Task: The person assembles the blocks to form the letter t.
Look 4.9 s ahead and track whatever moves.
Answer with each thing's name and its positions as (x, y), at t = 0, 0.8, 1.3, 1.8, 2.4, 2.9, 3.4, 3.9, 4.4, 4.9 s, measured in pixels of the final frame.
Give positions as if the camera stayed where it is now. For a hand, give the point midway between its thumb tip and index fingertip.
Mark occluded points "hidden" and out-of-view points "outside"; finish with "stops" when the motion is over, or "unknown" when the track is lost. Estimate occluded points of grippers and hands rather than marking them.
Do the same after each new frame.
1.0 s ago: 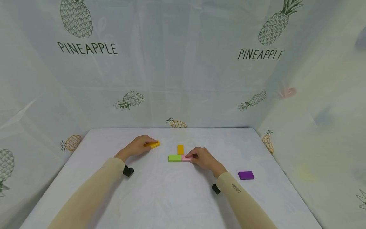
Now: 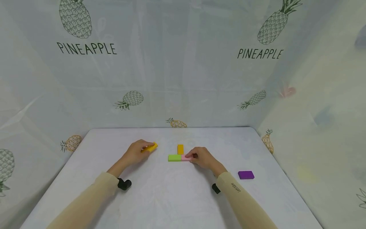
long yellow block: (150, 149) (154, 157) (160, 166) (169, 170) (176, 169) (177, 170) (176, 172) stops
left hand: (151, 149) (155, 158) (162, 167) (172, 172) (179, 171) (180, 172) (178, 176) (174, 179) stops

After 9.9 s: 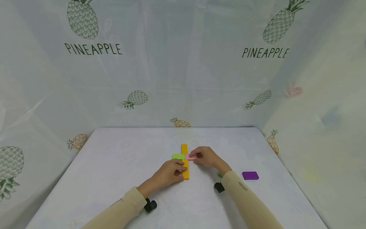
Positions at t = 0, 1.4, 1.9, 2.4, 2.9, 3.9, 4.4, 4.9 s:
green square block: (220, 175) (220, 175) (220, 175) (222, 174) (223, 174) (222, 175) (217, 177) (208, 181)
right hand: (193, 161) (217, 170) (226, 177) (226, 179) (226, 180) (226, 180) (221, 181) (211, 186)

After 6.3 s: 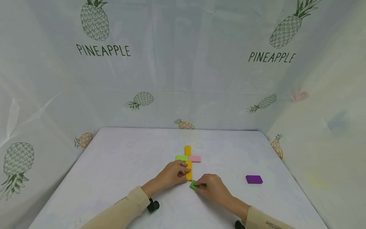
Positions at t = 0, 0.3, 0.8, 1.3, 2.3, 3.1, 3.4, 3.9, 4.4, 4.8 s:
right hand: (196, 191) (196, 192) (194, 193) (193, 193) (193, 193) (194, 192) (205, 187) (239, 178) (250, 180) (254, 182)

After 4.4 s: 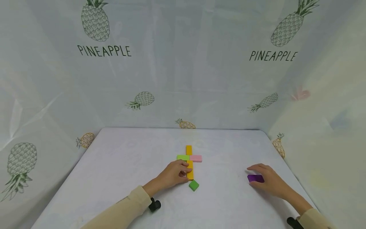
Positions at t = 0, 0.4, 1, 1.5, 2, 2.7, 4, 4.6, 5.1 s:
purple block: (256, 178) (256, 178) (256, 179) (252, 179) (242, 179) (222, 184) (209, 188) stops
right hand: (251, 179) (256, 181) (258, 182) (253, 182) (243, 183) (222, 188) (207, 193) stops

